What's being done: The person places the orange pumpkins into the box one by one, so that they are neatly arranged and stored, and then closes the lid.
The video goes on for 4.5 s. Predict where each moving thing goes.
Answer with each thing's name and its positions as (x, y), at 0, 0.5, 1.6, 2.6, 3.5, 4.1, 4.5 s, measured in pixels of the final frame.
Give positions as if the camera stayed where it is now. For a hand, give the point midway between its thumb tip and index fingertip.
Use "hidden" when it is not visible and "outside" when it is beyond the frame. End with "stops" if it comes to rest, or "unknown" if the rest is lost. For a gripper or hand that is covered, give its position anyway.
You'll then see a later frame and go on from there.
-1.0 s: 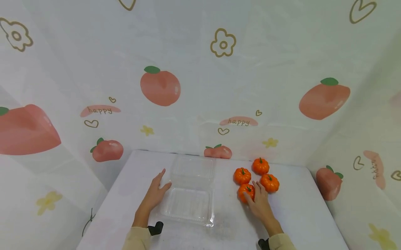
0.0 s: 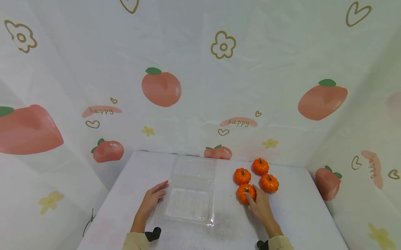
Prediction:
small orange pumpkin: (246, 194) (244, 194) (237, 181) (217, 173) (200, 181) (190, 185) (185, 189)
right hand: (249, 190) (247, 190) (239, 177) (216, 172) (199, 180) (189, 186) (184, 191)

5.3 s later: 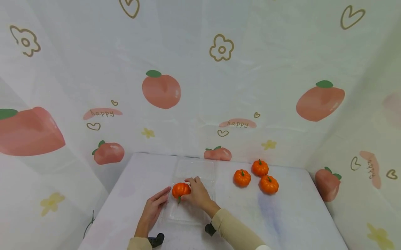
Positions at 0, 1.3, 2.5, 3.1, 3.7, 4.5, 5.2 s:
right hand: (180, 192) (182, 190) (192, 181) (203, 179) (219, 177) (235, 172) (244, 175)

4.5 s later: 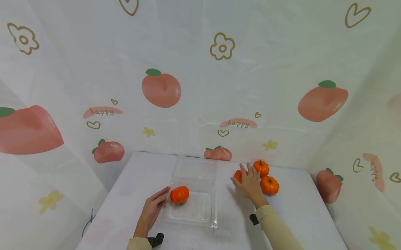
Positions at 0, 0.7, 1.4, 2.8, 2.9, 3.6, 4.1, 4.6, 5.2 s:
small orange pumpkin: (241, 177) (241, 178) (240, 179) (231, 169) (231, 169) (220, 171) (213, 176) (209, 182) (205, 189)
right hand: (235, 172) (244, 175) (243, 178) (231, 168) (231, 168) (221, 171) (214, 177) (208, 183) (204, 190)

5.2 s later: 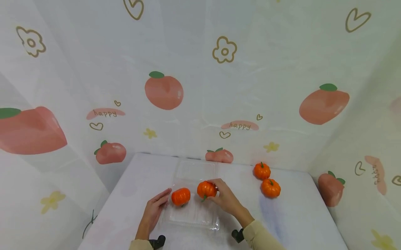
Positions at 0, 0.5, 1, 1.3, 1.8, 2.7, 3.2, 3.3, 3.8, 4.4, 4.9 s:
small orange pumpkin: (207, 190) (206, 193) (205, 196) stops
right hand: (205, 192) (204, 196) (203, 199) (202, 198) (202, 200) (205, 191) (211, 187) (212, 186) (222, 183) (236, 182) (249, 181)

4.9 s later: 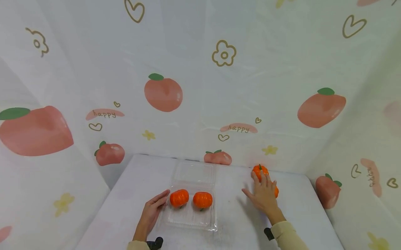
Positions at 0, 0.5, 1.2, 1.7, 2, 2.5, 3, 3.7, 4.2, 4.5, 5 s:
small orange pumpkin: (273, 191) (273, 191) (273, 191) (268, 189) (268, 190) (265, 187) (260, 182) (250, 181) (240, 182) (235, 181) (223, 187)
right hand: (247, 183) (257, 184) (265, 189) (267, 192) (267, 192) (264, 187) (260, 182) (249, 179) (239, 182) (234, 182) (222, 187)

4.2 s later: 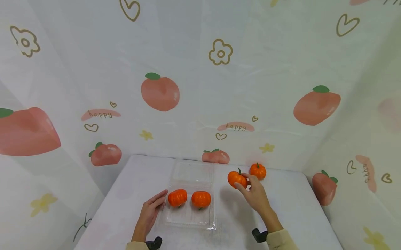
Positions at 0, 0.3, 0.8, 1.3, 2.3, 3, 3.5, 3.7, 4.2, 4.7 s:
small orange pumpkin: (237, 180) (233, 180) (221, 186) (209, 194) (186, 207) (180, 214) (179, 214) (178, 214) (174, 214) (174, 213)
right hand: (237, 180) (232, 180) (220, 186) (208, 193) (185, 207) (179, 214) (178, 214) (178, 215) (178, 215) (188, 203)

